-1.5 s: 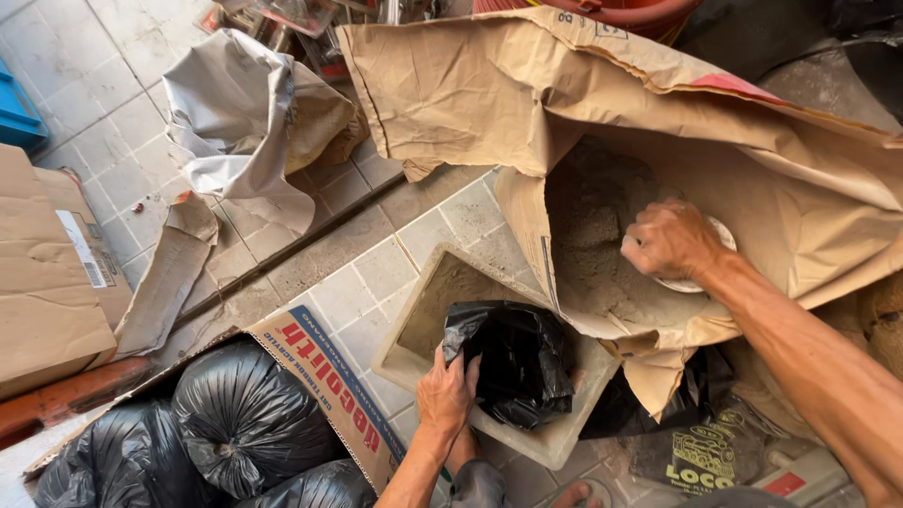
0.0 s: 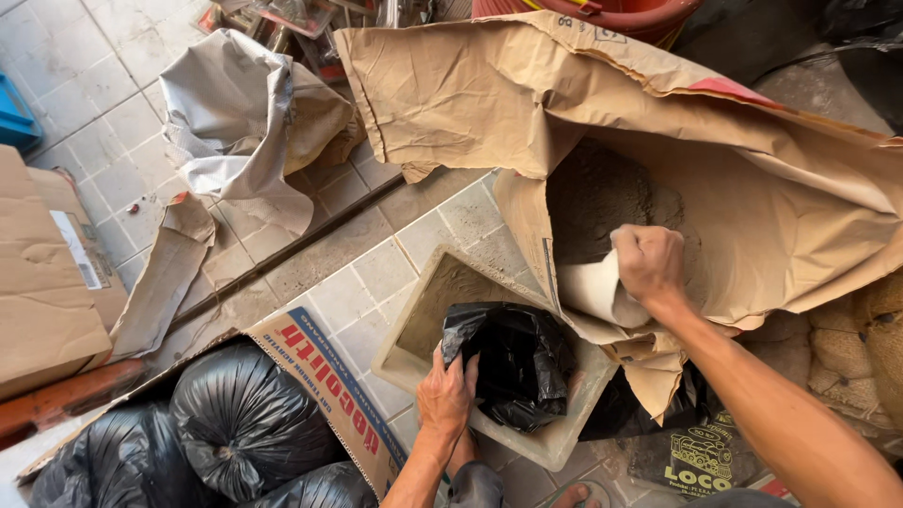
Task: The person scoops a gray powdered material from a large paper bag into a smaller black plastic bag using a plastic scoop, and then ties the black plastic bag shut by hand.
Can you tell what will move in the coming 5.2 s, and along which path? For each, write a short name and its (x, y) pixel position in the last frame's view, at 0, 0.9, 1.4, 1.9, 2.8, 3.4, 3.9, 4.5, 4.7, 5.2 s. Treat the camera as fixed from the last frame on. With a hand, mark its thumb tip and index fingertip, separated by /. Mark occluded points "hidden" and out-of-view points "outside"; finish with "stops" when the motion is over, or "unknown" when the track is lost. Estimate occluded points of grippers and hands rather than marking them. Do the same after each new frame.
white plastic scoop: (598, 289) (662, 273) (633, 248) (651, 236) (619, 231) (599, 223) (599, 234) (643, 300) (600, 361) (509, 359)
small open black plastic bag: (508, 363) (508, 364) (511, 358) (512, 356) (512, 355) (513, 357) (512, 359) (510, 376) (492, 372) (490, 348)
left hand: (475, 358)/(461, 353) (475, 358)/(461, 349) (475, 351)/(462, 349) (475, 352)/(462, 348) (476, 352)/(465, 345) (474, 352)/(463, 349) (461, 368)/(463, 338) (466, 386)/(450, 333) (456, 389)/(445, 329) (446, 394)/(450, 326)
right hand: (624, 234)/(640, 265) (652, 222)/(672, 247) (663, 213)/(668, 239) (649, 236)/(695, 193) (619, 244)/(629, 241) (603, 242)/(612, 232) (615, 262)/(633, 256) (677, 346)/(669, 322) (639, 415)/(626, 369) (517, 383)/(554, 350)

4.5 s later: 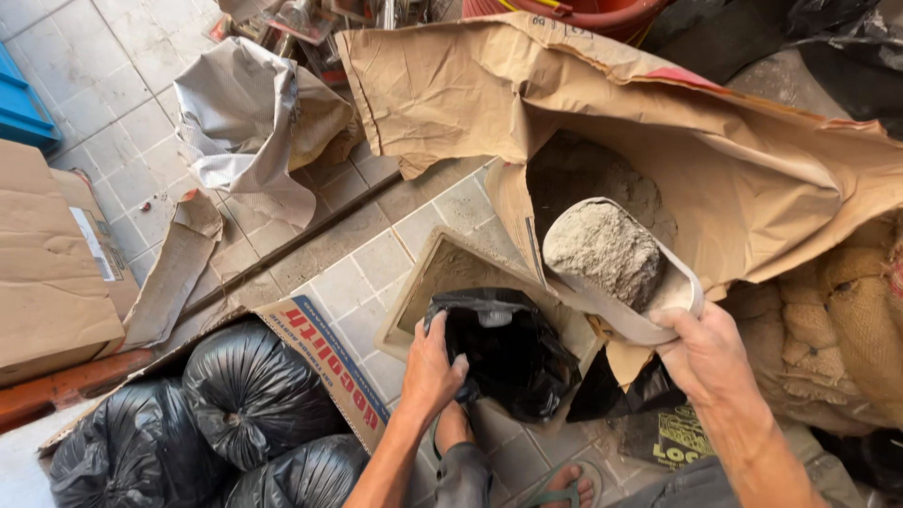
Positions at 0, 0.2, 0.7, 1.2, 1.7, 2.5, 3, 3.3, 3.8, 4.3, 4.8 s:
white plastic scoop: (621, 271) (582, 328) (501, 335) (520, 339) (679, 207) (638, 185) (623, 188) (575, 200) (576, 157) (596, 188) (562, 182)
small open black plastic bag: (502, 350) (482, 351) (466, 326) (472, 318) (501, 317) (486, 287) stops
left hand: (461, 361)/(445, 313) (452, 363)/(441, 309) (443, 369)/(445, 306) (440, 370)/(444, 308) (459, 349)/(453, 298) (474, 319)/(433, 284) (548, 290)/(512, 260) (563, 280)/(519, 251) (544, 280)/(517, 251) stops
right hand: (652, 311)/(646, 291) (617, 373)/(607, 335) (509, 357)/(543, 326) (512, 382)/(553, 341) (656, 228)/(722, 211) (641, 190)/(679, 179) (627, 203)/(642, 201) (579, 233)/(592, 195) (578, 178)/(592, 150) (601, 210)/(608, 178) (578, 215)/(561, 179)

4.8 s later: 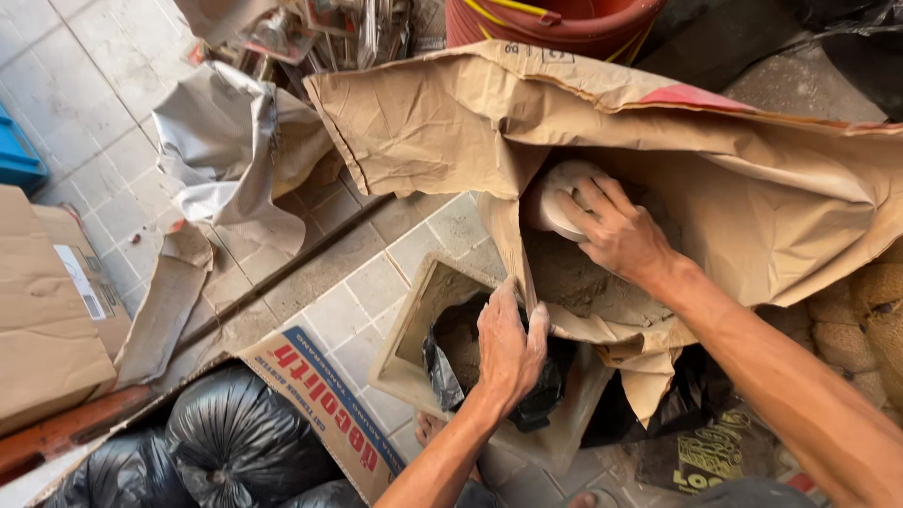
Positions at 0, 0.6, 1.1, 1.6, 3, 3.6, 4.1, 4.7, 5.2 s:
white plastic scoop: (562, 199) (612, 209) (614, 248) (638, 252) (604, 261) (605, 370) (505, 370) (526, 382) (522, 377)
left hand: (540, 308)/(514, 277) (559, 304)/(506, 269) (567, 300)/(516, 253) (550, 308)/(532, 262) (489, 359)/(430, 314) (434, 361)/(417, 333) (439, 375)/(429, 341) (467, 391)/(474, 352) (436, 373)/(433, 325)
right hand: (581, 234)/(560, 197) (620, 224)/(615, 182) (626, 271)/(634, 257) (658, 266)/(674, 275) (643, 287)/(641, 269) (649, 413)/(645, 366) (526, 395)/(554, 365) (517, 423)/(537, 386) (510, 411)/(557, 385)

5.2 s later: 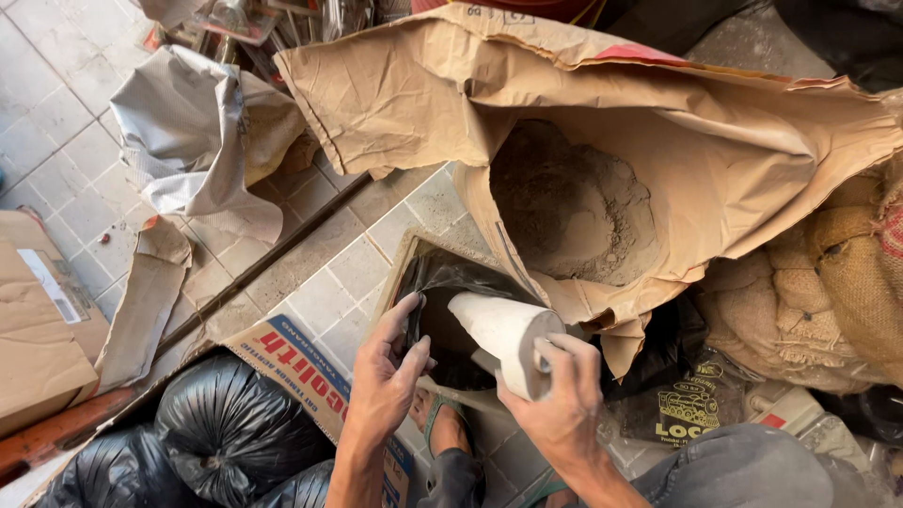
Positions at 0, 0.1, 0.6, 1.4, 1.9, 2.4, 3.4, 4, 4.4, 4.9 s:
white plastic scoop: (508, 339) (524, 337) (633, 214) (581, 158) (534, 184) (523, 153) (513, 164) (582, 174) (614, 198) (584, 223)
left hand: (425, 340)/(419, 295) (426, 324)/(414, 286) (555, 275)/(487, 227) (527, 270)/(482, 225) (520, 275)/(479, 223) (519, 274)/(480, 224) (514, 276)/(477, 225) (511, 279)/(478, 234) (520, 280)/(480, 236) (531, 263)/(495, 224)
right hand: (499, 373)/(541, 343) (533, 369)/(579, 339) (621, 241)/(648, 179) (595, 191)/(617, 131) (561, 200)/(526, 174) (530, 161)/(528, 129) (534, 187)/(526, 176) (598, 186)/(589, 165) (629, 228)/(649, 184) (597, 241)/(607, 221)

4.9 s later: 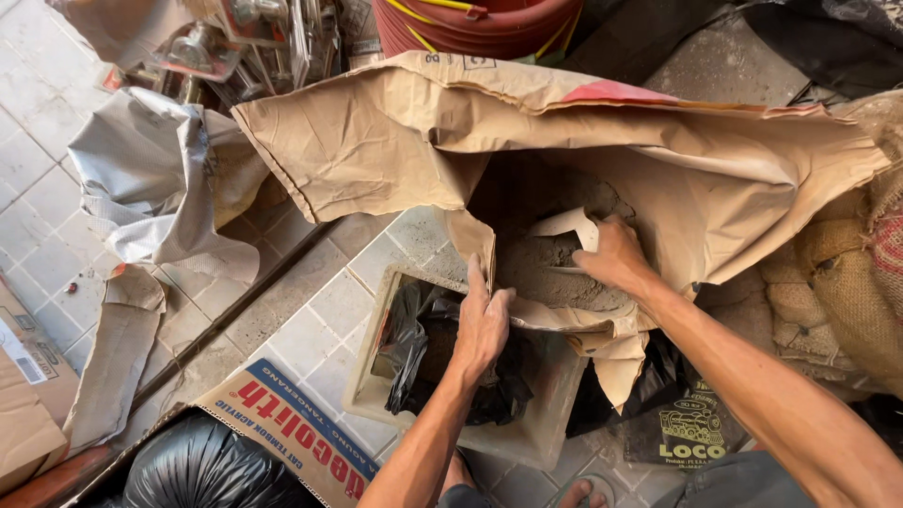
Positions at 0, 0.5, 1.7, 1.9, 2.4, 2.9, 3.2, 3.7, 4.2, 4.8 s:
white plastic scoop: (567, 240) (545, 247) (568, 353) (527, 405) (452, 368) (552, 365) (629, 240) (605, 257) (585, 257) (591, 196)
small open black plastic bag: (437, 350) (437, 350) (442, 358) (429, 347) (420, 338) (442, 360) (451, 359) (453, 351) (452, 348) (460, 349)
left hand: (513, 294)/(474, 252) (512, 297)/(478, 256) (402, 347)/(403, 376) (405, 356)/(405, 385) (388, 363)/(419, 368) (391, 353)/(413, 366) (411, 346)/(406, 353) (416, 339)/(393, 331) (420, 343)/(399, 336) (403, 324)/(351, 306)
right hand: (582, 259)/(590, 236) (570, 263)/(569, 249) (612, 395)/(596, 358) (563, 444)/(554, 407) (448, 405)/(466, 350) (559, 408)/(624, 343) (626, 267)/(682, 186) (601, 267)/(635, 226) (596, 251)/(627, 218) (597, 218)/(615, 180)

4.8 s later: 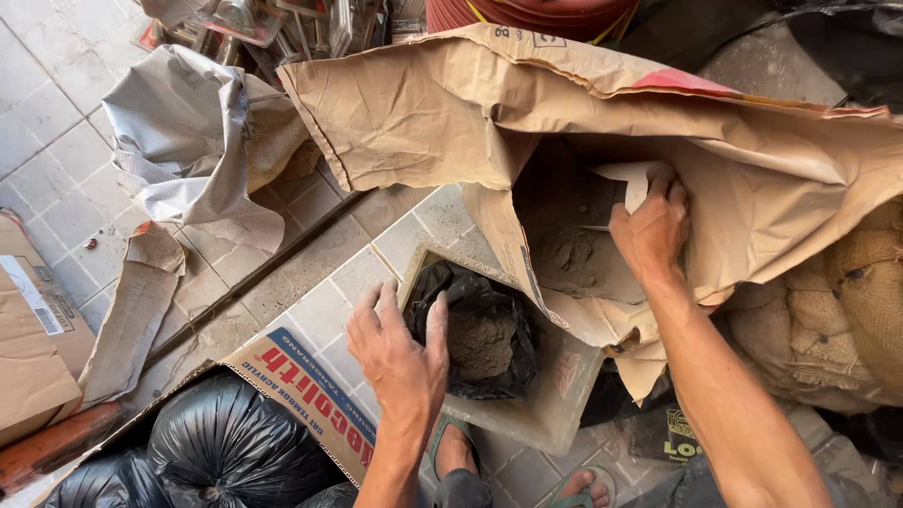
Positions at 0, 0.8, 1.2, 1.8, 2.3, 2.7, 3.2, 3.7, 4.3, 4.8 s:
white plastic scoop: (625, 193) (596, 207) (586, 210) (560, 221) (555, 233) (569, 239) (616, 290) (525, 391) (503, 353) (591, 368)
left hand: (440, 302)/(390, 280) (468, 190)/(490, 201) (473, 177)/(486, 194) (478, 176)/(483, 193) (501, 174)/(522, 190) (495, 188)/(491, 209) (415, 299)/(399, 294) (430, 318)/(433, 356) (364, 304)/(425, 328) (408, 313)/(433, 334)
right hand: (630, 215)/(651, 178) (612, 212)/(617, 193) (600, 222)/(600, 212) (587, 236)/(584, 232) (586, 253)/(582, 242) (600, 263)/(594, 239) (658, 323)/(645, 287) (553, 419)/(545, 397) (486, 382)/(517, 364) (603, 407)/(663, 372)

